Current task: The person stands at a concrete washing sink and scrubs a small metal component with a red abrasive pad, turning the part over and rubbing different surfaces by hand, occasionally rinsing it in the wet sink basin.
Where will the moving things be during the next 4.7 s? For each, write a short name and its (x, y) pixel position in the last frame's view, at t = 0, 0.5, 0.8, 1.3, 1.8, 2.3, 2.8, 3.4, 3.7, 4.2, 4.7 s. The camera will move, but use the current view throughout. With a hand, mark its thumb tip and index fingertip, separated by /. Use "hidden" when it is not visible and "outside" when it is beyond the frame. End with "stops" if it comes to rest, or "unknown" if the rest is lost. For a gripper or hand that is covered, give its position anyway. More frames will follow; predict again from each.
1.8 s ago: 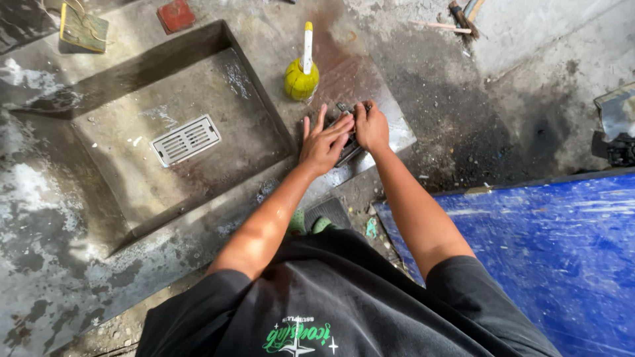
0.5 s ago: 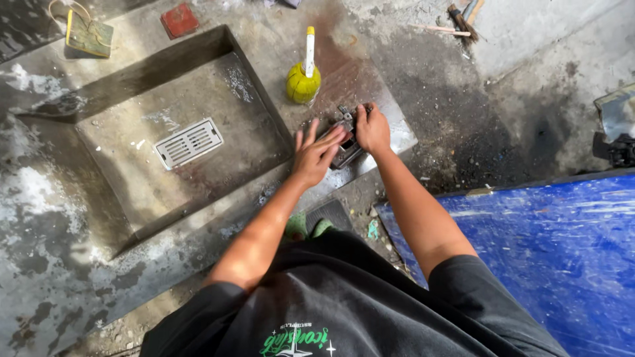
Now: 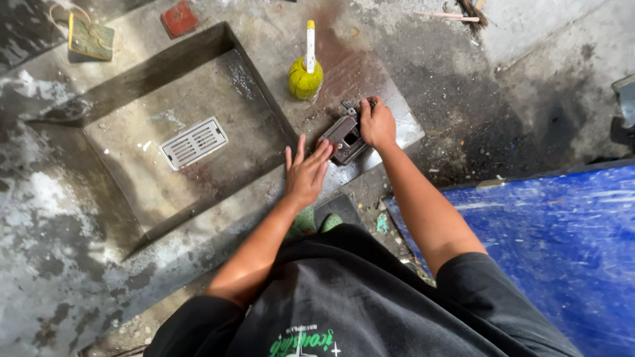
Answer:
small red abrasive pad: (328, 149) (344, 148) (342, 158) (343, 155) (343, 157) (342, 152) (347, 139) hidden hidden hidden hidden
left hand: (332, 158)/(337, 140) (349, 169)/(355, 152) (341, 171)/(349, 155) (345, 168)/(353, 153) (345, 175)/(350, 159) (339, 164)/(347, 149) (342, 155)/(347, 139) (352, 153)/(356, 135) (360, 147)/(365, 132) (363, 148)/(366, 134) (367, 148)/(371, 131)
right hand: (364, 98)/(367, 102) (363, 102)/(366, 107) (360, 105)/(364, 104) (363, 97)/(355, 104) (361, 99)/(355, 107) (362, 99)/(356, 107) (363, 100)/(357, 109) (366, 100)/(358, 107) (369, 101)/(360, 107) (372, 104)/(362, 111) (374, 106)/(363, 111)

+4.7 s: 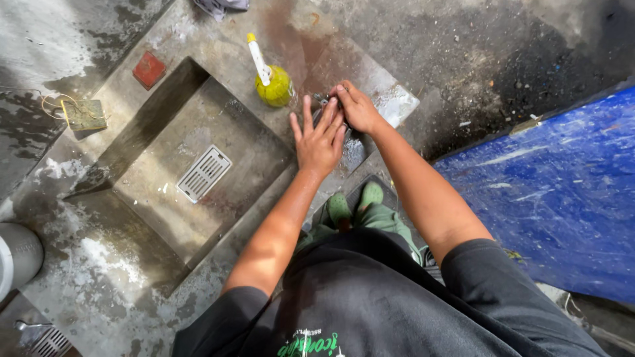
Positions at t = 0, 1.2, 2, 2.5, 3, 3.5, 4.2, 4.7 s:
small dark metal engine component: (328, 121) (349, 123) (344, 122) (341, 127) (345, 127) (347, 126) stops
right hand: (336, 83)/(330, 92) (372, 113)/(364, 107) (357, 123)/(359, 107) (356, 125)/(357, 106) (361, 123)/(362, 105) stops

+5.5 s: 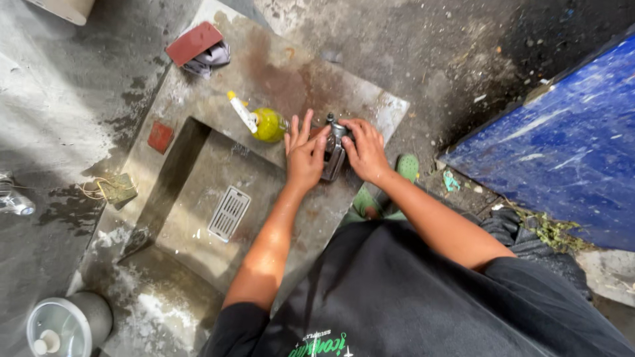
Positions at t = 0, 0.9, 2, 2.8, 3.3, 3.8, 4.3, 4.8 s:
small red abrasive pad: (322, 138) (323, 141) (329, 144) stops
left hand: (325, 140)/(330, 128) (329, 144)/(335, 138) (342, 163)/(335, 141) (342, 155)/(338, 138) (340, 150)/(336, 132) (342, 157)/(339, 140) (340, 152)/(336, 138) (338, 154)/(336, 137)

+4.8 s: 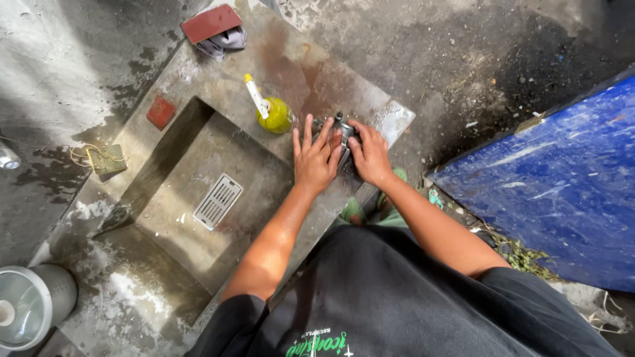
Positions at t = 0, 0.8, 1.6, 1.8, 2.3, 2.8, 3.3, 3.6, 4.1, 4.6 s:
small dark metal engine component: (340, 141) (340, 143) (337, 142) (338, 140) (338, 141) (336, 141) (336, 141) (341, 144) (337, 146) (330, 149)
small red abrasive pad: (334, 138) (330, 136) (325, 146) (333, 141) (331, 145) (330, 145) (331, 141) (328, 138) (360, 118) (329, 157)
left hand: (340, 149)/(340, 132) (336, 142)/(333, 135) (336, 147)/(337, 142) (338, 148)/(337, 136) (339, 153)/(339, 142) (339, 155)/(340, 139) (339, 152)/(337, 134) (334, 146)/(333, 131) (337, 157)/(321, 121) (338, 169)/(313, 133)
right hand: (351, 142)/(352, 123) (352, 141)/(352, 123) (350, 142)/(350, 122) (351, 143)/(351, 123) (351, 144)/(351, 124) (348, 143)/(349, 123) (347, 143)/(348, 123) (345, 149)/(350, 124) (361, 119)/(362, 118) (328, 168)/(323, 149)

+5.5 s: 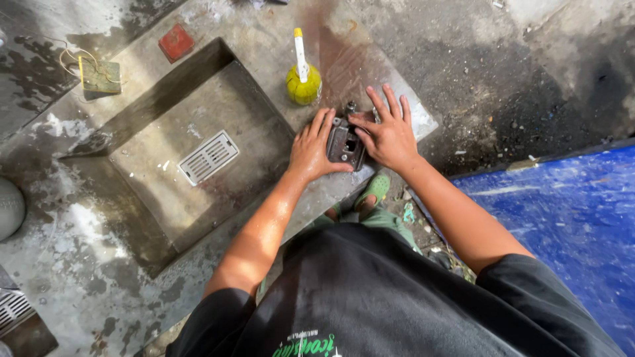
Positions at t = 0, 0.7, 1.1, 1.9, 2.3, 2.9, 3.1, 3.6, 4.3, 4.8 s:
small dark metal engine component: (346, 142) (345, 139) (347, 139) (349, 144) (347, 141) (350, 144) (352, 143) (358, 142) (353, 133) (360, 133)
small red abrasive pad: (360, 119) (361, 119) (354, 114) (351, 116) (354, 115) (355, 114) (362, 123) (412, 110) (354, 116) (398, 117)
left hand: (350, 171)/(331, 110) (349, 169)/(331, 106) (350, 169)/(334, 107) (351, 172)/(337, 109) (352, 173)/(339, 109) (354, 174)/(342, 109) (352, 175)/(340, 111) (360, 176)/(340, 110) (375, 160)/(334, 104) (374, 160)/(334, 105)
right hand: (356, 131)/(349, 117) (353, 119)/(346, 117) (351, 118)/(350, 121) (351, 120)/(349, 114) (353, 121)/(351, 112) (355, 120)/(358, 119) (363, 126)/(358, 121) (413, 119)/(406, 113) (357, 124)/(355, 120) (395, 120)/(394, 111)

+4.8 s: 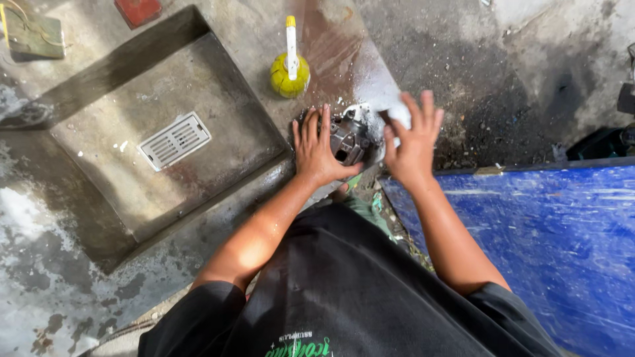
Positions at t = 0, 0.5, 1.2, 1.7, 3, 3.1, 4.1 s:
small dark metal engine component: (348, 140) (339, 141) (339, 139) (342, 137) (350, 153) stops
small red abrasive pad: (390, 127) (341, 119) (338, 114) (345, 120) (373, 123) (376, 113) (362, 130)
left hand: (359, 167)/(323, 104) (357, 168)/(323, 105) (357, 169)/(324, 104) (358, 168)/(318, 105) (372, 134)/(374, 106) (369, 128)/(375, 111) (367, 142)/(364, 132)
right hand: (387, 130)/(386, 119) (338, 126)/(338, 119) (341, 127)/(339, 121) (347, 130)/(340, 116) (384, 129)/(380, 124) (392, 124)/(389, 116) (368, 143)/(378, 130)

